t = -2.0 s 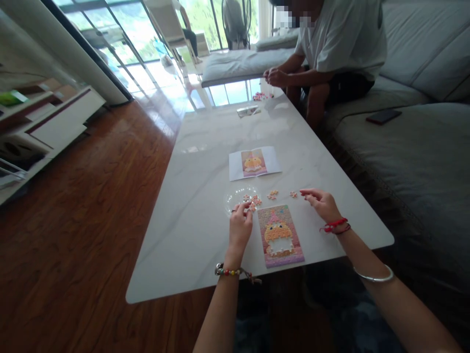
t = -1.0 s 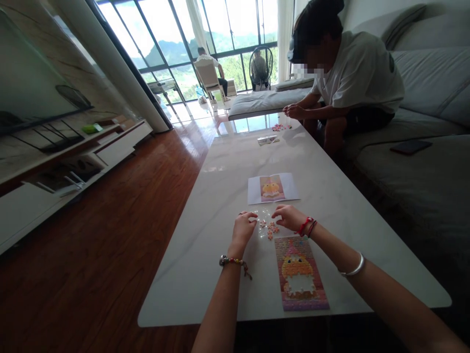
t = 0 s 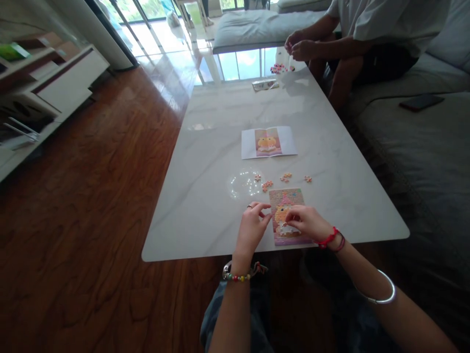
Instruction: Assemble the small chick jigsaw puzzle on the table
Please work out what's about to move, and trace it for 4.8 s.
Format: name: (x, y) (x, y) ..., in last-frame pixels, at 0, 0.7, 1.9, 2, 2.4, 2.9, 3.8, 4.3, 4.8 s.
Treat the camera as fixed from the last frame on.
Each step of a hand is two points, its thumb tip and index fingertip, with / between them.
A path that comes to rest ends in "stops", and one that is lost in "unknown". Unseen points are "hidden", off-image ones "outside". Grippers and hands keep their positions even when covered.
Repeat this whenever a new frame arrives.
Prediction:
yellow-orange jigsaw piece: (269, 183) (269, 183) (269, 183) (269, 183) (269, 183) (269, 183) (285, 199) (287, 216) (287, 217)
left hand: (270, 213)/(273, 207) (276, 220)/(278, 218) (254, 171)/(258, 167) (252, 173)/(254, 169) (255, 180)/(256, 177) (257, 181)/(258, 176) (283, 200)/(284, 199) (281, 218)/(284, 216) (284, 219)/(284, 217)
right hand: (286, 221)/(285, 224) (284, 219)/(283, 224) (288, 169)/(283, 172) (284, 172)/(279, 175) (278, 171)/(274, 174) (276, 181)/(272, 176) (287, 199)/(286, 198) (294, 220)/(289, 222) (293, 218)/(290, 222)

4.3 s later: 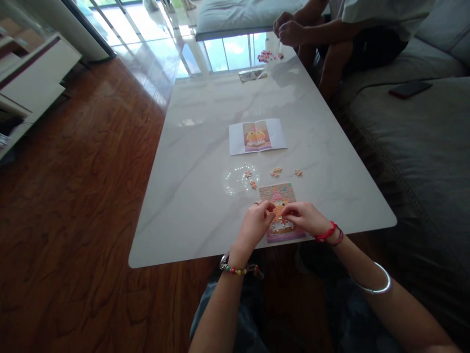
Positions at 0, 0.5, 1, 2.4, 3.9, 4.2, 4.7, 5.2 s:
peach jigsaw piece: (278, 170) (278, 170) (278, 170) (278, 170) (277, 197) (277, 199) (278, 199) (281, 202)
left hand: (272, 215)/(275, 212) (276, 216)/(276, 213) (276, 216)/(275, 212) (275, 215)/(273, 211) (270, 209)/(274, 201) (271, 208)/(275, 202) (276, 212)/(279, 203) (277, 214)/(281, 203)
right hand: (285, 216)/(281, 218) (284, 214)/(281, 218) (285, 223)/(282, 223) (298, 171)/(293, 168) (282, 200)/(277, 197) (280, 198)/(280, 200) (281, 198)/(281, 202) (285, 210)/(278, 208)

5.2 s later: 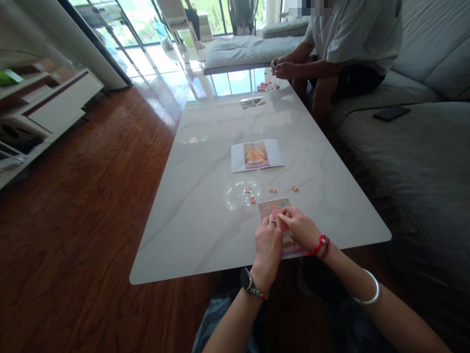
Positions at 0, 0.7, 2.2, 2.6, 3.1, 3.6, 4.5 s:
orange and white jigsaw piece: (295, 188) hidden (288, 233) (294, 233) (297, 230) (297, 229) (296, 198)
left hand: (276, 229)/(279, 217) (251, 186)/(254, 182) (266, 223)/(268, 220) (271, 226)/(275, 223) (283, 237)/(288, 230) (280, 232)/(285, 226) (243, 208)/(245, 202)
right hand: (283, 224)/(277, 222) (293, 186)/(290, 185) (290, 235)/(288, 234) (294, 235)/(294, 235) (297, 231)/(297, 231) (296, 230)/(296, 228) (297, 203)/(296, 202)

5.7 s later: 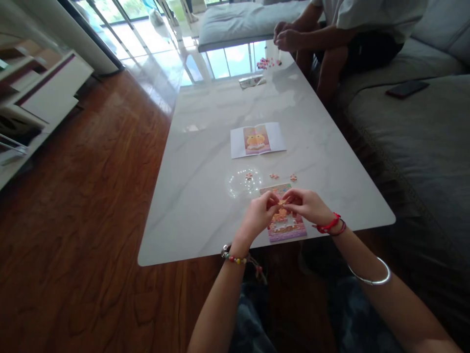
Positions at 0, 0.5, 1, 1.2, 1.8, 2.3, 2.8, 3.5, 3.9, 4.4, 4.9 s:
orange and pink jigsaw piece: (281, 202) (288, 216) (289, 219) hidden hidden hidden hidden hidden hidden hidden hidden
pink and white jigsaw piece: (248, 176) (248, 176) (248, 176) (248, 176) (248, 176) (248, 176) (248, 176) hidden hidden (279, 219) (273, 219)
left hand: (278, 208)/(280, 207) (282, 222)/(285, 219) (284, 228)/(289, 219) (285, 230)/(291, 218) (286, 228)/(290, 218) (287, 230)/(292, 217) (287, 227)/(291, 216) (249, 176)/(251, 170) (251, 178)/(249, 178) (279, 223)/(278, 223) (271, 222)/(275, 220)
right hand: (283, 209)/(281, 205) (293, 215)/(291, 218) (295, 217)/(294, 221) (299, 226)/(293, 224) (306, 218)/(292, 216) (303, 227)/(293, 219) (300, 226)/(289, 217) (287, 169)/(282, 170) (261, 178)/(257, 177) (285, 220)/(282, 221) (284, 219)/(281, 220)

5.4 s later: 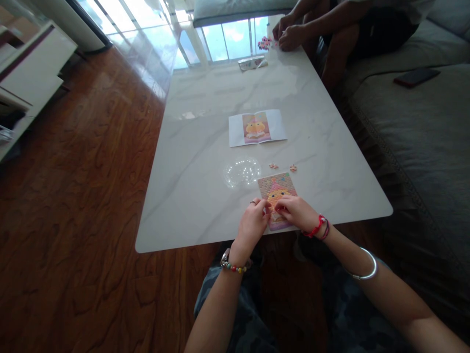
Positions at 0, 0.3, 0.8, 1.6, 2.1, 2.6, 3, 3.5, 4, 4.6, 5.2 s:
orange and white jigsaw piece: (293, 168) (293, 168) (293, 168) (293, 168) (290, 186) (287, 207) (287, 209) (286, 208) (283, 206) (280, 209) (279, 211)
left hand: (267, 214)/(272, 210) (274, 213)/(272, 208) (272, 215)/(272, 210) (270, 212)/(270, 206) (272, 165)/(273, 159) (282, 209)/(283, 204) (279, 216)/(284, 210) (281, 216)/(284, 207) (277, 218)/(281, 206) (278, 216)/(280, 208) (275, 217)/(274, 209)
right hand: (279, 210)/(276, 213) (278, 212)/(279, 216) (284, 229)/(276, 221) (287, 217)/(277, 217) (291, 169)/(288, 167) (291, 212)/(289, 210) (292, 211)/(289, 214) (291, 213)/(288, 215) (288, 214)/(285, 214) (282, 214)/(280, 214) (281, 214)/(280, 213)

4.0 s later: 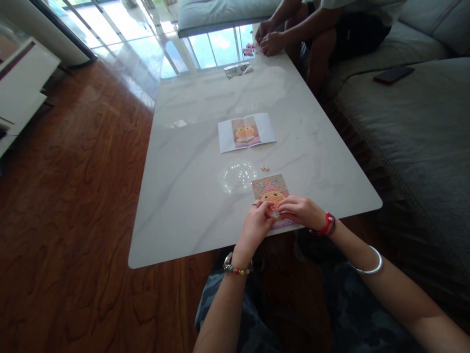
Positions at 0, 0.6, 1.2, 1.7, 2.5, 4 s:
orange and white jigsaw piece: (276, 208) (274, 211) (273, 213) (286, 207) (276, 212) (285, 207)
right hand: (282, 215)/(279, 216) (277, 216)/(275, 215) (276, 215)/(275, 215) (289, 210)/(286, 210) (278, 213)/(276, 210) (288, 207)/(285, 208)

